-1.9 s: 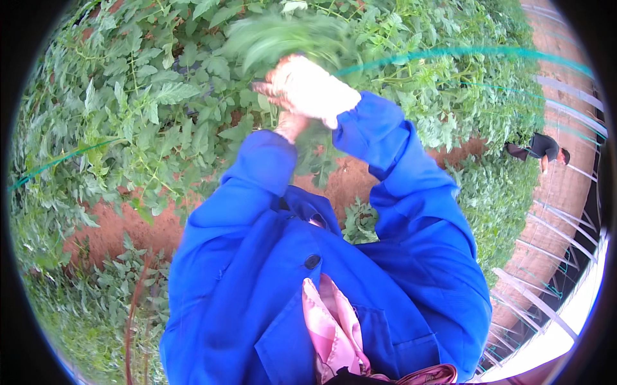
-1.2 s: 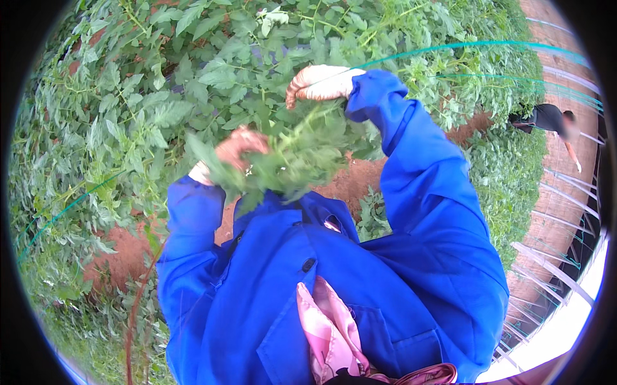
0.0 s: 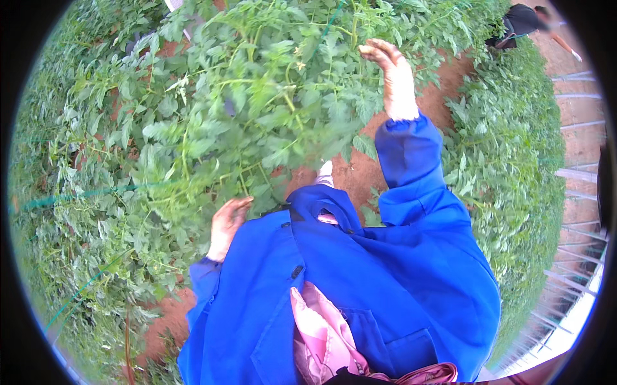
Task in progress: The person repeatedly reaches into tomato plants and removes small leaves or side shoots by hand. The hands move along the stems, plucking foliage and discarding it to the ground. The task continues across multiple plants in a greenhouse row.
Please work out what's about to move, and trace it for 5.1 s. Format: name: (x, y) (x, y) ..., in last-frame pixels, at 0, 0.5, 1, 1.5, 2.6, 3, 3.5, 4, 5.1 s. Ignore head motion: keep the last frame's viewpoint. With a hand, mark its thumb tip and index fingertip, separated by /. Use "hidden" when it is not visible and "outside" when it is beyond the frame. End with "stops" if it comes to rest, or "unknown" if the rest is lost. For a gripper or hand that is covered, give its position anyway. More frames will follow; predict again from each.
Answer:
tomato vine: (280, 82) (273, 89) (289, 52) (329, 38) (352, 51) (356, 53) (339, 67) (350, 58) (301, 81)
green support twine: (335, 16) (354, 8) (385, 4) outside (421, 7) outside outside outside outside
left hand: (245, 209)/(249, 201) (252, 130)/(252, 122) (291, 88)/(290, 84) (330, 75)/(323, 67) (336, 81)/(326, 69) (330, 68)/(333, 55) (304, 67)/(307, 61) (343, 70)/(338, 58) (303, 118)/(292, 117)
right hand: (375, 53)/(369, 43) (327, 71)/(319, 73) (351, 69)/(329, 47) (360, 55)/(350, 50) (382, 71)/(377, 66) (359, 78)/(356, 68) (361, 144)/(346, 135) (366, 22)/(356, 12) (320, 42)/(310, 41)

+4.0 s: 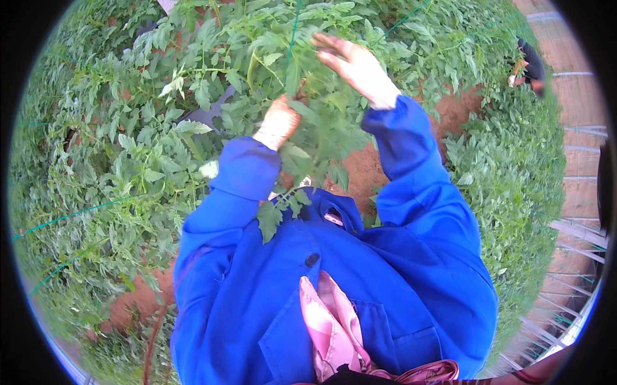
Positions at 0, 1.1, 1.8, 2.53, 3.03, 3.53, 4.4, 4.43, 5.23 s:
tomato vine: (304, 96) (266, 108) (301, 51) (301, 67) stops
tomato vine: hidden hidden hidden (365, 59) (320, 60) (405, 91) (370, 70) (363, 64) (366, 66)
green support twine: (294, 29) (283, 33) outside (328, 14) stops
green support twine: (407, 17) (407, 17) (407, 17) (407, 17) (376, 10) (423, 4) (426, 9) (428, 9) (394, 18)
left hand: (304, 104)/(305, 89) (270, 142)/(261, 139) (280, 71)/(290, 71) (325, 160)/(329, 163) (303, 64)/(303, 63) (372, 59)/(374, 55) (341, 79)/(346, 77) (341, 77)/(346, 75) (351, 47)/(359, 50)
right hand: (325, 56)/(321, 42) (271, 77)/(266, 73) (279, 91)/(282, 86) (419, 97)/(414, 88) (386, 69)/(374, 65) (398, 37)/(395, 39) (403, 41)/(400, 43) (404, 42)/(401, 42) (389, 41)/(389, 45)

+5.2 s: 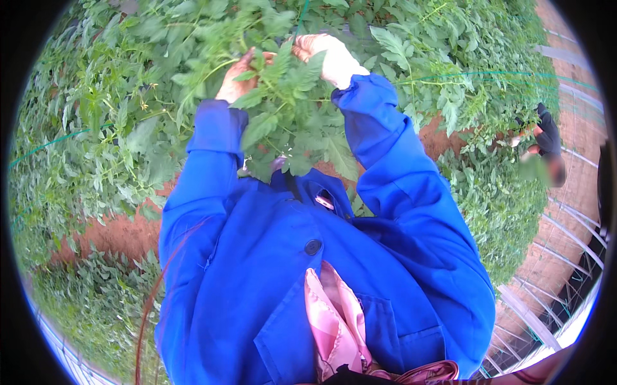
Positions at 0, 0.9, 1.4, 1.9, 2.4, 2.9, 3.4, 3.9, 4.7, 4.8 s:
tomato vine: (270, 77) (335, 77) (250, 77) stops
tomato vine: hidden hidden (401, 75) (401, 75) (403, 106) (396, 103) (398, 104) (405, 111) (397, 92) (395, 89)
green support twine: (303, 14) (264, 41) stops
green support twine: (482, 73) (482, 73) (482, 73) (482, 73) (460, 50) (478, 55) (487, 77) (489, 123) (485, 75) (484, 69)
left hand: (252, 50)/(269, 54) (306, 101)/(314, 86) (233, 129)/(247, 120) (405, 114)/(409, 98) (425, 125)/(419, 116) (406, 137)/(403, 123) (374, 114)/(372, 101) (392, 135)/(393, 127) (336, 128)/(343, 124) (328, 130)/(338, 124)
right hand: (302, 48)/(301, 54) (389, 124)/(375, 103) (330, 158)/(323, 144) (461, 102)/(457, 86) (422, 59)/(410, 56) (395, 78)/(386, 76) (417, 80)/(412, 77) (438, 132)/(434, 114) (440, 92)/(432, 85) (440, 95)/(433, 88)

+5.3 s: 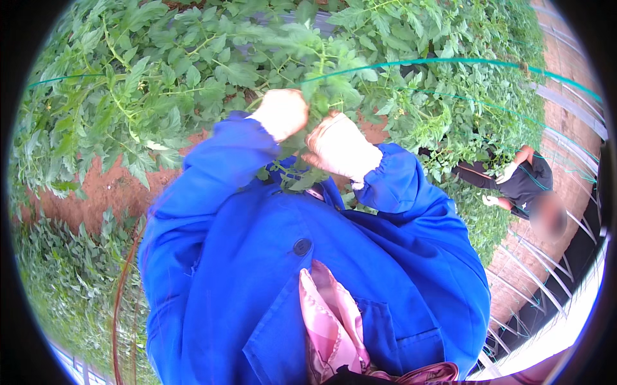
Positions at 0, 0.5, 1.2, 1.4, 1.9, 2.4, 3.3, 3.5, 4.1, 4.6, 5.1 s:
tomato vine: (313, 91) (320, 133) (263, 99) (232, 65) (277, 74) (296, 92) (304, 78) (309, 80) (263, 30) (284, 46) (329, 55)
green support twine: (443, 61) (453, 43) (417, 21) (456, 70) (460, 138) (461, 106) (477, 67) (475, 64) (472, 57) (232, 70) (232, 70)
left hand: (294, 117)/(296, 109) (312, 139)/(319, 127) (232, 100)/(243, 94) (204, 62)/(213, 58) (265, 47)/(267, 46) (269, 93)/(268, 85) (306, 53)/(314, 58) (293, 54)/(304, 50) (245, 17)/(257, 14) (209, 55)/(219, 52) (391, 129)/(399, 91)
right hand: (310, 159)/(324, 147) (321, 64)/(320, 54) (317, 41)/(316, 40) (319, 66)/(310, 66) (303, 91)/(287, 80) (340, 68)/(339, 54) (341, 53)/(335, 46) (340, 56)/(333, 53) (300, 45)/(290, 36) (416, 66)/(415, 40) (461, 98)/(463, 89)

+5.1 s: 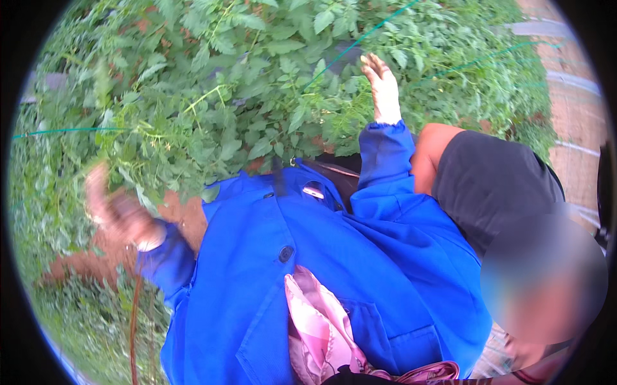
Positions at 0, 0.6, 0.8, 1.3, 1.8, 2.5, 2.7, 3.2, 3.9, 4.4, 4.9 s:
tomato vine: (333, 106) (312, 99) (323, 117) (311, 108) (298, 115) (310, 106) (310, 111) (269, 105) (306, 75) (314, 61) (346, 95)
green support twine: (362, 38) (427, 86) (415, 71) (408, 81) (393, 81) (375, 64) (387, 55) (340, 133) (404, 80) (412, 67) (452, 51)
left hand: (119, 198)/(99, 174) (300, 113)/(301, 101) (301, 120)/(301, 103) (296, 108)/(295, 105) (290, 122)/(291, 119) (296, 121)/(299, 121) (258, 120)/(264, 117) (235, 101)/(245, 96) (260, 82)/(265, 79) (310, 114)/(316, 105) (308, 108)/(307, 81)
right hand: (366, 68)/(371, 55) (315, 92)/(314, 88) (320, 77)/(320, 75) (313, 81)/(312, 84) (301, 84)/(302, 85) (312, 70)/(313, 71) (327, 64)/(324, 65) (291, 119)/(285, 114) (326, 75)/(323, 70) (337, 51)/(322, 47) (353, 117)/(347, 110)

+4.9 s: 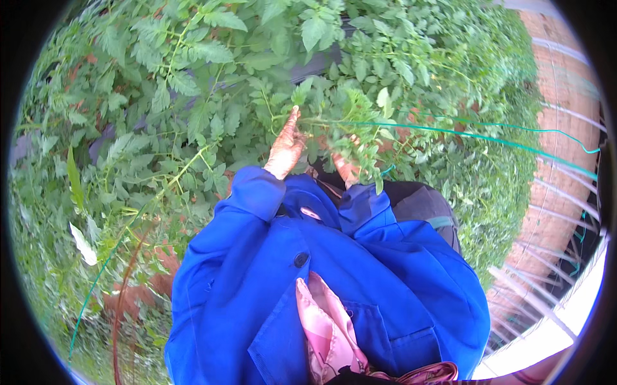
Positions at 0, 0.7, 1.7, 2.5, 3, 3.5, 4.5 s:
tomato vine: (342, 120) (330, 86) stops
tomato vine: hidden (397, 58) (397, 58) (397, 58) (383, 71) (393, 64) (404, 40)
green support twine: (521, 128) (521, 128) (521, 128) (521, 128) (521, 128) (530, 82) (518, 70)
left hand: (302, 141)/(296, 109) (280, 150)/(284, 146) (409, 145)/(416, 138) (400, 109)/(391, 97) (373, 117)/(369, 113) (415, 66)/(409, 62) (425, 47)/(424, 43)
right hand: (351, 141)/(344, 133) (352, 140)/(351, 133) (399, 174)/(398, 171) (409, 110)/(402, 105) (476, 88)/(473, 73) (479, 69)/(474, 65) (449, 69)/(448, 63)

